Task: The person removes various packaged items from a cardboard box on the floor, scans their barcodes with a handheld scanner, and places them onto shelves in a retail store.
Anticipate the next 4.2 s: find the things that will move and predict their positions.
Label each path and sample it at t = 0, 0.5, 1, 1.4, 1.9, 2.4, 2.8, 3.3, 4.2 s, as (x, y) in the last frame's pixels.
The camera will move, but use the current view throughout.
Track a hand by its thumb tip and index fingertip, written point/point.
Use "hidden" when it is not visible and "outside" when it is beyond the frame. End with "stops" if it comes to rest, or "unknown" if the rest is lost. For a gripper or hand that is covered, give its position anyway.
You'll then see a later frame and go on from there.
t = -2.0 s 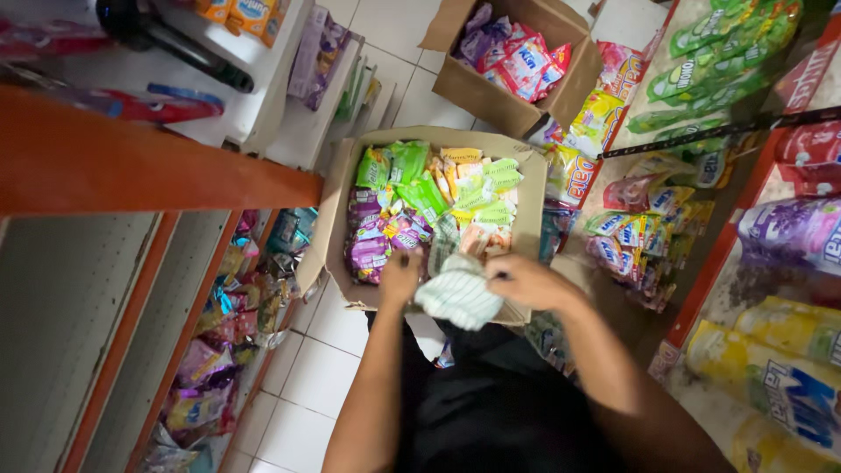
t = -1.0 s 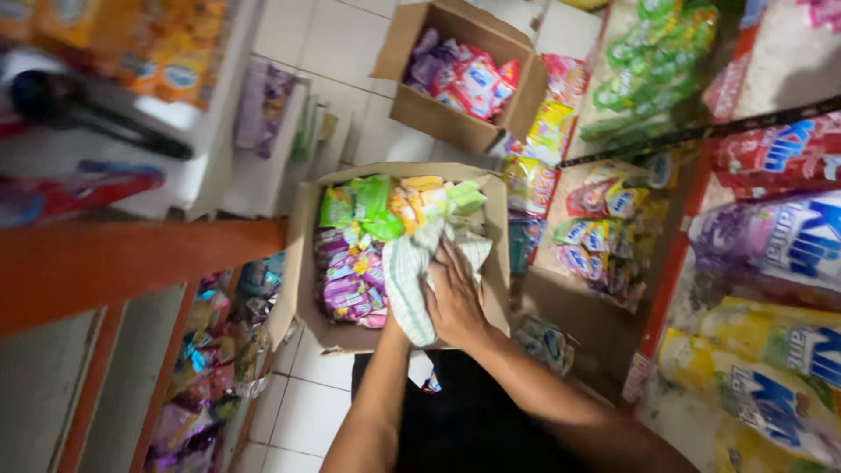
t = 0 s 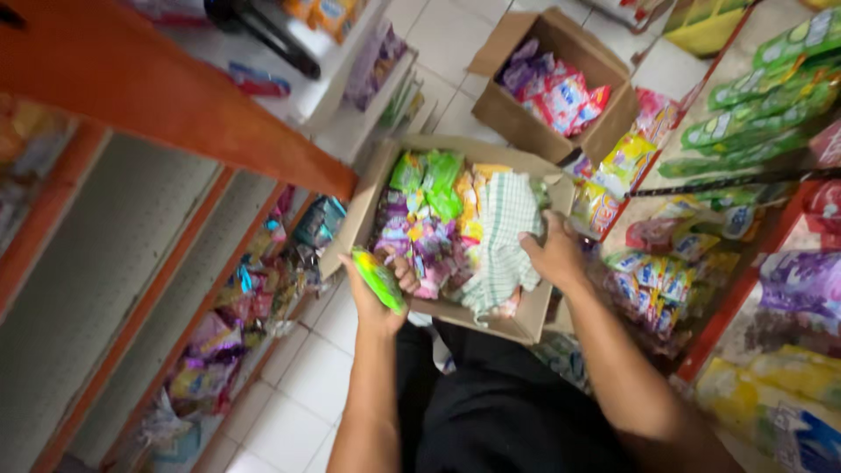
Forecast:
green-and-white checked cloth: (505, 242) (444, 261) stops
black handheld barcode scanner: (256, 26) (241, 20) (293, 39) (430, 231) (398, 323) (391, 330) (320, 78) hidden hidden
bright green packet: (377, 281) (313, 313) (330, 329) (334, 331) (280, 364) (279, 353) (288, 361) (205, 408) (47, 436)
left hand: (341, 259)/(388, 259) (248, 327)/(320, 272) (337, 325)/(330, 300) (313, 319)/(328, 299) (282, 352)/(270, 322) (288, 342)/(275, 320) (264, 367)/(285, 334) (187, 411)/(216, 378) outside/(83, 369)
right hand: (520, 234)/(544, 213) (259, 54)/(265, 15) (321, 85)/(324, 62) (426, 267)/(423, 249) (395, 369)/(396, 354) (383, 372)/(386, 362) (326, 114)/(330, 92) (230, 57)/(224, 22) (149, 303)/(127, 272)

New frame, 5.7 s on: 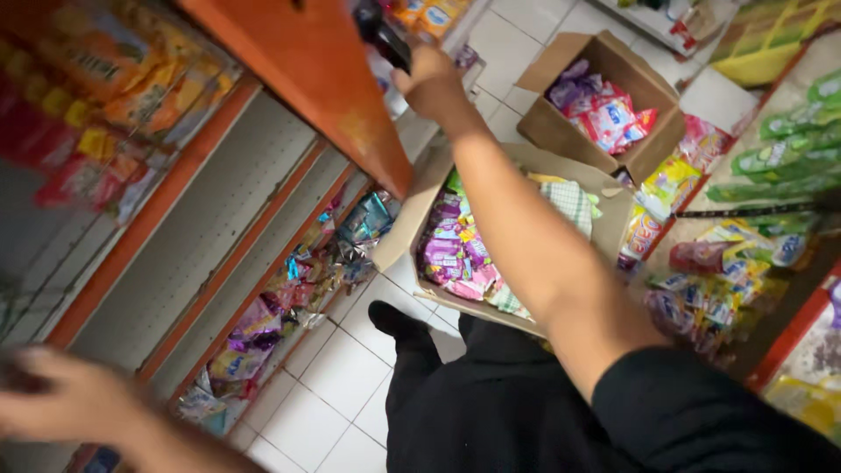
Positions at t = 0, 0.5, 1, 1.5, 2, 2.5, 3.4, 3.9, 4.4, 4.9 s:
black handheld barcode scanner: (382, 35) (537, 259) (564, 294) (570, 231) (576, 283) (551, 285) (539, 255) (516, 250) (533, 244) (551, 245)
bright green packet: (457, 170) (457, 170) (459, 165) (534, 251) (502, 252) (485, 255) (335, 251) hidden hidden hidden
left hand: outside (449, 197)/(447, 204) (446, 179)/(440, 182) (522, 237)/(535, 232) (488, 240)/(498, 246) (468, 237)/(474, 247) (304, 252)/(323, 237) unknown
right hand: (395, 75)/(404, 49) (525, 295)/(531, 274) (553, 321)/(564, 307) (540, 256)/(558, 235) (570, 318)/(573, 289) (556, 325)/(554, 290) (535, 292)/(538, 266) (514, 282)/(514, 257) (525, 276)/(532, 251) (537, 268)/(562, 247)

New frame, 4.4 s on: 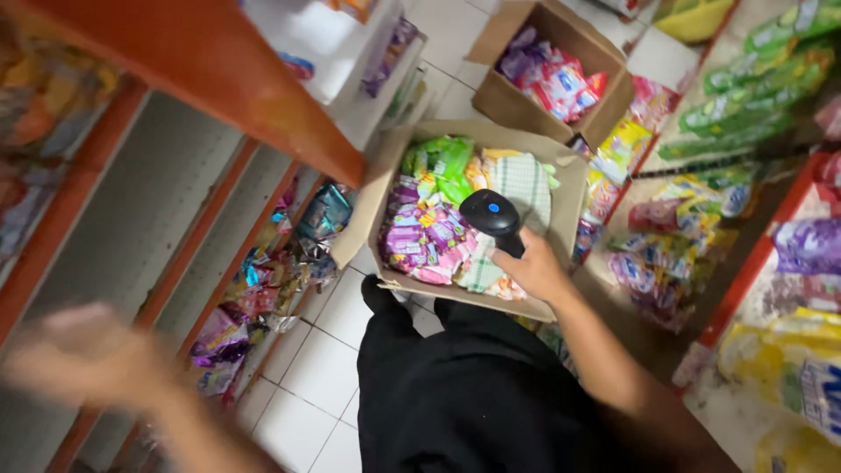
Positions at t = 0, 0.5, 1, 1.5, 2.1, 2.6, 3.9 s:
black handheld barcode scanner: (494, 219) (514, 217) (549, 217) (531, 188) (516, 181) (511, 151) (449, 243)
bright green packet: (451, 156) (451, 156) (468, 130) (483, 226) (482, 247) (441, 213) (362, 219)
left hand: (39, 300)/(4, 303) (469, 175)/(449, 157) (465, 148)/(452, 127) (478, 254)/(477, 207) (416, 246)/(448, 237) (422, 221)/(443, 213) (340, 246)/(357, 215)
right hand: (490, 253)/(494, 227) (503, 242)/(524, 219) (528, 242)/(538, 233) (508, 221)/(523, 200) (506, 217)/(505, 194) (490, 186)/(498, 163) (449, 284)/(453, 274)

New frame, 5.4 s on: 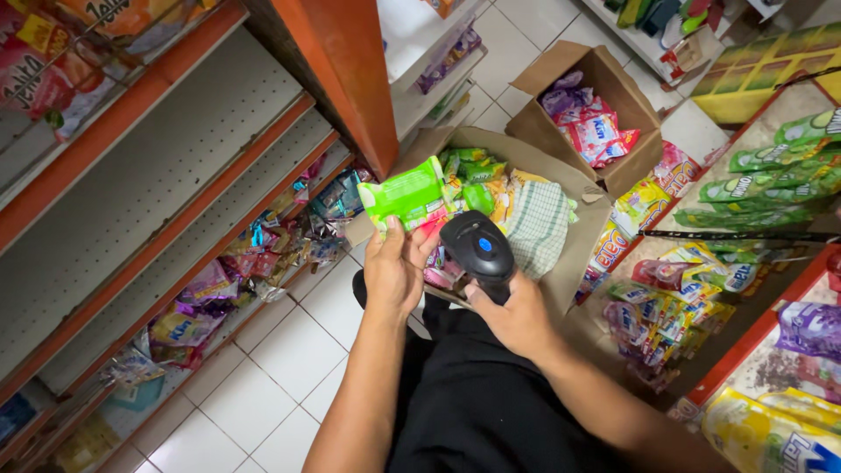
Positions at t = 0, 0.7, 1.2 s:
black handheld barcode scanner: (481, 254) (491, 239) (480, 141)
bright green packet: (403, 194) (403, 197) (242, 266)
left hand: (393, 217)/(408, 198) (388, 219)/(405, 199) (201, 271)/(205, 239)
right hand: (471, 291)/(478, 273) (475, 279)/(482, 267) (473, 181)/(476, 171)

